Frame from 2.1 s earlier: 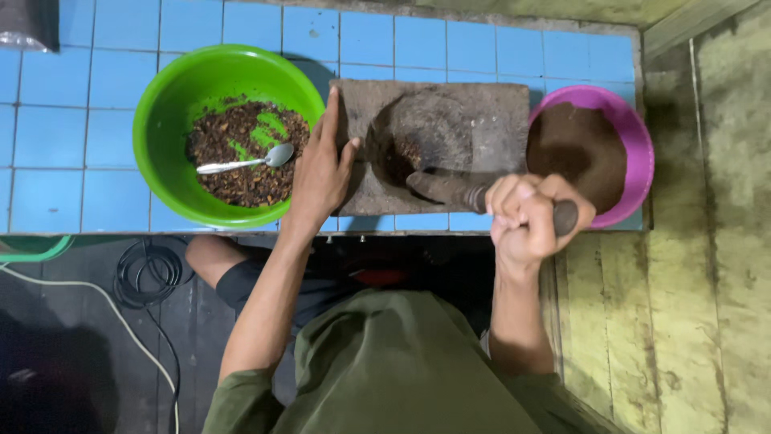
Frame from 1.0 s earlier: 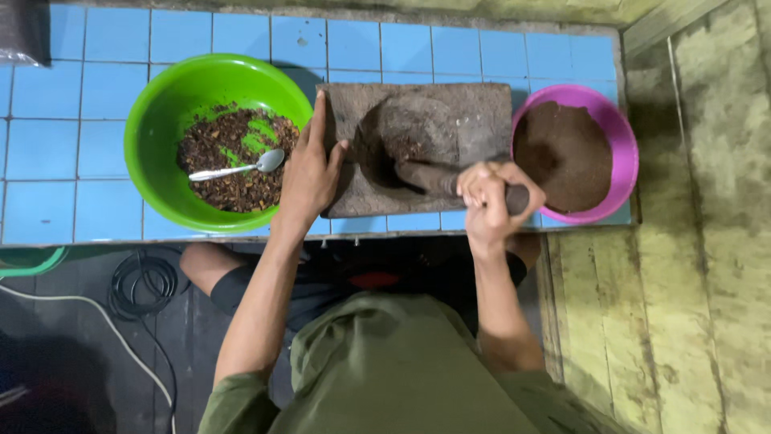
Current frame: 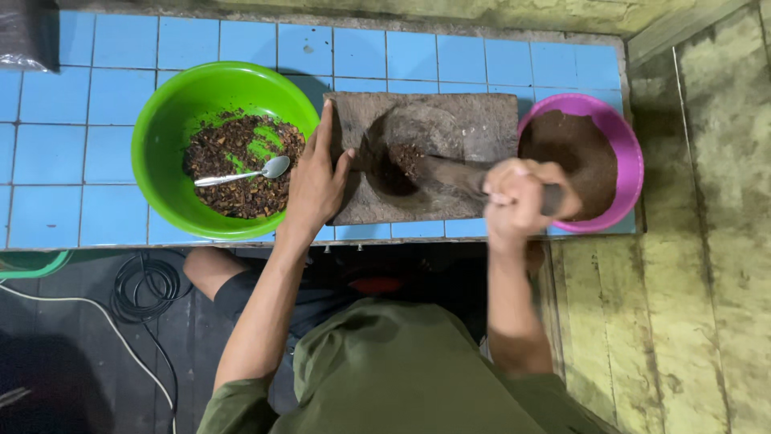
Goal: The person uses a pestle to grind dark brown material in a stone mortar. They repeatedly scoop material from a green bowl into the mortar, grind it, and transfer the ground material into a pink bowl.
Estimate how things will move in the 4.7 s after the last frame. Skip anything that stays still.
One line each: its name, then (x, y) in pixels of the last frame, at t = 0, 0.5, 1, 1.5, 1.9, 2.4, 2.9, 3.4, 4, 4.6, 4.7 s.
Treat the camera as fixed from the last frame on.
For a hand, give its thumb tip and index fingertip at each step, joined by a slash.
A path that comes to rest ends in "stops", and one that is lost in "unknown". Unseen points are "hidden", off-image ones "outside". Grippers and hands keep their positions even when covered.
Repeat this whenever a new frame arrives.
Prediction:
dark wooden pestle: (479, 182) (479, 198) (473, 192) (457, 185) (462, 202) (451, 203) (441, 183) (460, 181) (458, 184) (461, 177) (464, 183)
right hand: (517, 172)/(519, 200) (505, 180)/(516, 216) (502, 183)/(509, 208) (478, 170)/(486, 202) (491, 197)/(503, 227) (462, 195)/(474, 228) (455, 167)/(454, 193) (486, 159)/(495, 190) (487, 169)/(492, 198) (500, 163)/(500, 192) (498, 168)/(500, 199)

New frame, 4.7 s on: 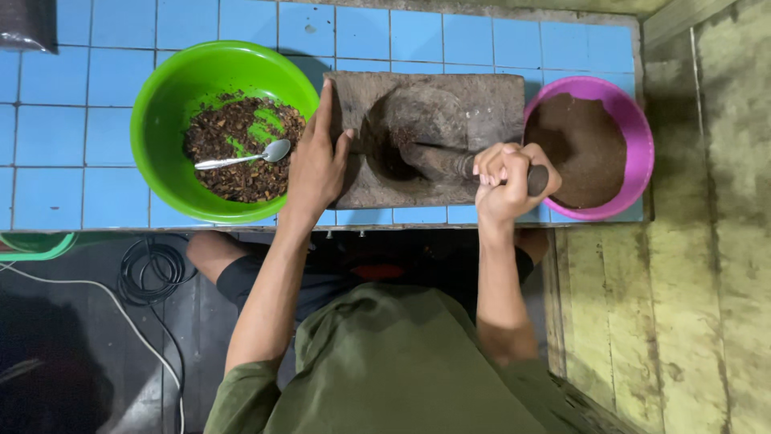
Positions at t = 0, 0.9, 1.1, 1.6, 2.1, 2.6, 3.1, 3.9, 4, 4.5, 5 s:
dark wooden pestle: (466, 165) (462, 197) (432, 182) (480, 185) (473, 183) (462, 179) (469, 155) (471, 150) (473, 156) (473, 156) (475, 142)
right hand: (502, 149)/(503, 181) (492, 198)/(511, 221) (422, 177)/(438, 209) (506, 172)/(515, 211) (498, 173)/(513, 206) (485, 173)/(494, 205) (506, 131)/(512, 161) (513, 116)/(520, 150) (513, 126)/(520, 157) (519, 126)/(525, 158) (537, 109)/(536, 142)

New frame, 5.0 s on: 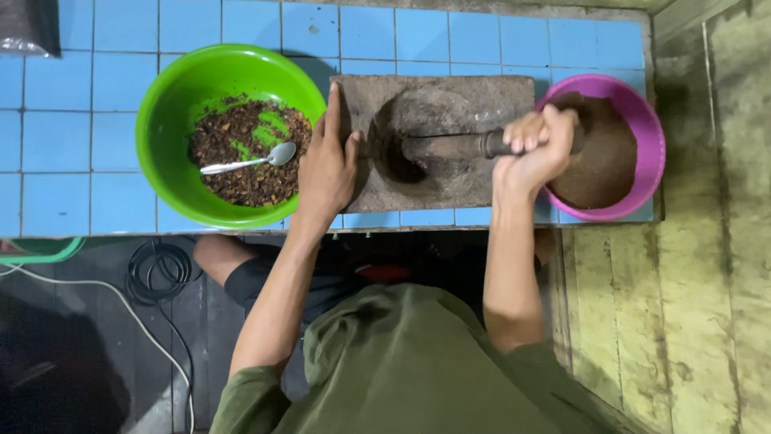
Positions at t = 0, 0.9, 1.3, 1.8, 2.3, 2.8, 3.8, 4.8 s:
dark wooden pestle: (485, 145) (487, 169) (479, 158) (483, 172) (506, 173) (485, 154) (481, 178) (477, 160)
right hand: (550, 111)/(548, 144) (532, 141)/(536, 173) (529, 137)/(529, 162) (520, 153)/(523, 184) (561, 150)/(560, 188) (548, 138)/(539, 174) (521, 168)/(527, 201) (507, 135)/(513, 169)

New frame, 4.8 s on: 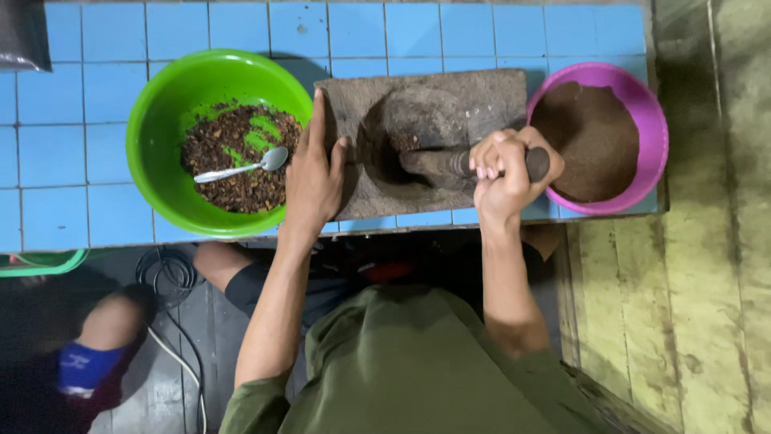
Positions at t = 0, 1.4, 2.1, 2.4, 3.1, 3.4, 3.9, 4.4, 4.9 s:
dark wooden pestle: (465, 163) (496, 175) (468, 182) (468, 180) (483, 184) (454, 183) (490, 181) (477, 181) (452, 187)
right hand: (494, 137)/(502, 171) (542, 149)/(542, 185) (488, 170)/(498, 198) (491, 170)/(499, 195) (521, 167)/(528, 199) (470, 174)/(481, 204) (518, 173)/(526, 204) (518, 152)/(521, 187) (482, 174)/(489, 209)

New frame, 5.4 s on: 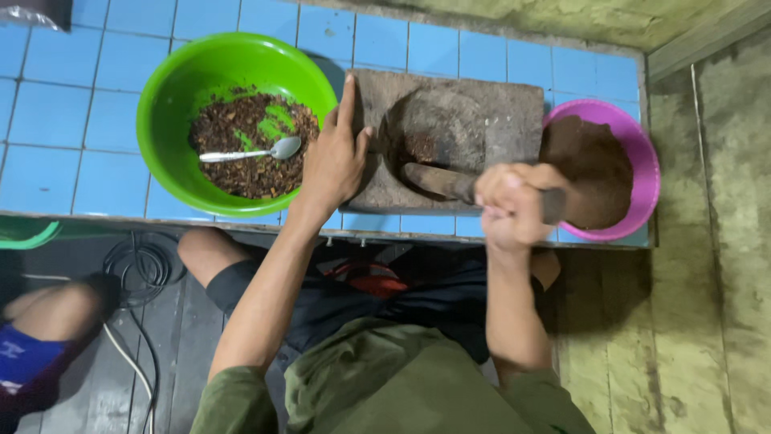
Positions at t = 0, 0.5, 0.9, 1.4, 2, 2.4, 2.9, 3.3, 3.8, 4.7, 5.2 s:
dark wooden pestle: (475, 188) (508, 182) (477, 169) (490, 162) (491, 159) (507, 175) (494, 170) (496, 153) (522, 174) (480, 177) (457, 172)
right hand: (507, 185)/(515, 204) (554, 160)/(549, 192) (511, 152)/(517, 184) (540, 138)/(541, 167) (546, 139)/(547, 165) (559, 160)/(562, 189) (541, 152)/(542, 175) (556, 119)/(552, 157) (592, 155)/(589, 184) (516, 170)/(520, 199) (469, 163)/(474, 195)

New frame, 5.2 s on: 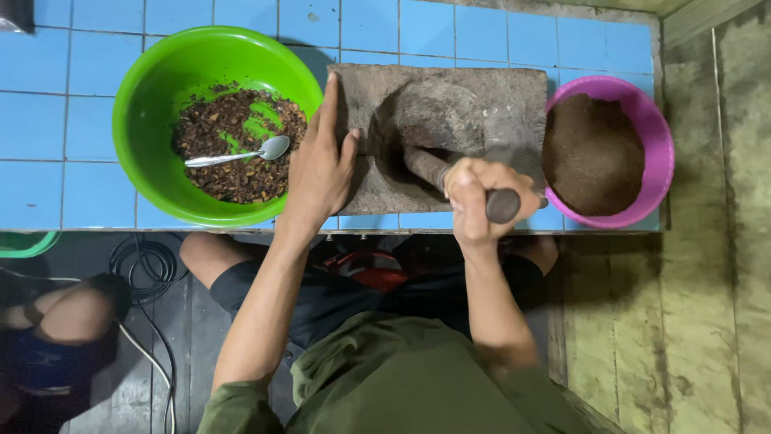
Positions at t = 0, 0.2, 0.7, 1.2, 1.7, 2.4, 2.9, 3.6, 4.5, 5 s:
dark wooden pestle: (451, 180) (466, 175) (476, 175) (483, 152) (486, 189) (516, 177) (527, 179) (521, 179) (490, 177) (470, 175)
right hand: (463, 170)/(470, 204) (497, 164)/(498, 189) (515, 160)/(520, 190) (532, 123)/(528, 150) (512, 164)/(522, 205) (582, 153)/(576, 188) (594, 166)/(593, 190) (575, 151)/(577, 196) (537, 163)/(539, 196) (499, 162)/(506, 196)

